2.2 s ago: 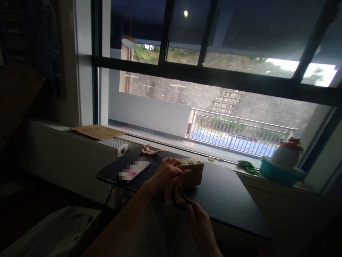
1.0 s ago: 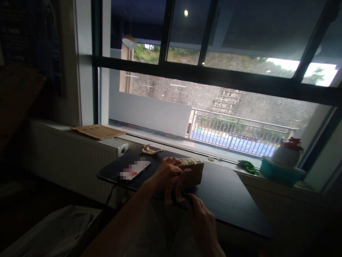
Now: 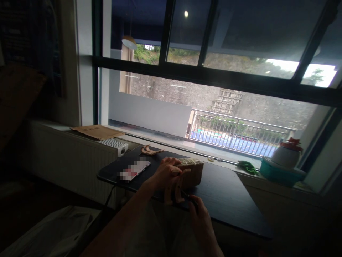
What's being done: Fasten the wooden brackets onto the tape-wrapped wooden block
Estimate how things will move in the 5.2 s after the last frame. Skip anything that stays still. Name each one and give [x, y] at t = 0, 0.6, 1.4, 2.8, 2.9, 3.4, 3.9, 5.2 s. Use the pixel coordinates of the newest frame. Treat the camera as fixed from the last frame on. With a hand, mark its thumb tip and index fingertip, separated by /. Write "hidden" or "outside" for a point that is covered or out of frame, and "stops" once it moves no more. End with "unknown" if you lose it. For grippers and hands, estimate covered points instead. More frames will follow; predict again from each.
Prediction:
left hand: [182, 176]/[182, 176] [182, 176]/[182, 176] [182, 175]/[182, 176] [181, 176]/[182, 176] [181, 176]/[183, 176] [182, 175]/[182, 176] [182, 176]/[182, 176] [175, 181]/[171, 173]

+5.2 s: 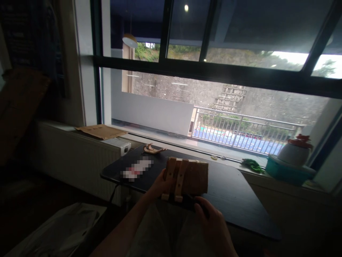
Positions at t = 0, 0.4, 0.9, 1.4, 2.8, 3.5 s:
dark-handled screwdriver: [197, 203] [191, 198] [189, 193] [188, 186] [193, 198] [195, 201]
left hand: [177, 180]/[173, 171] [177, 179]/[174, 170] [180, 188]/[174, 164] [181, 185]/[178, 169] [182, 191]/[176, 168] [183, 191]/[177, 172]
right hand: [196, 205]/[193, 199] [193, 201]/[188, 192] [195, 195]/[189, 192] [193, 186]/[190, 188] [195, 199]/[192, 200] [195, 204]/[193, 199]

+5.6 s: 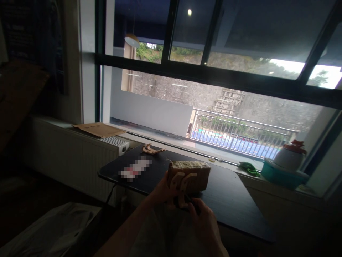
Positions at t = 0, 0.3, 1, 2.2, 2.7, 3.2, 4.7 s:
right hand: [192, 205]/[190, 201] [193, 206]/[189, 205] [193, 208]/[188, 198] [194, 207]/[192, 201] [194, 211]/[190, 202] [194, 212]/[190, 201] [192, 205]/[188, 200]

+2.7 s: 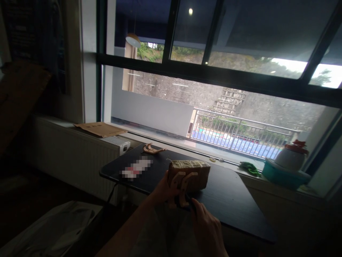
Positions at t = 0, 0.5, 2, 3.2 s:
right hand: [195, 210]/[191, 202] [195, 211]/[190, 200] [193, 205]/[188, 199] [193, 203]/[191, 196]

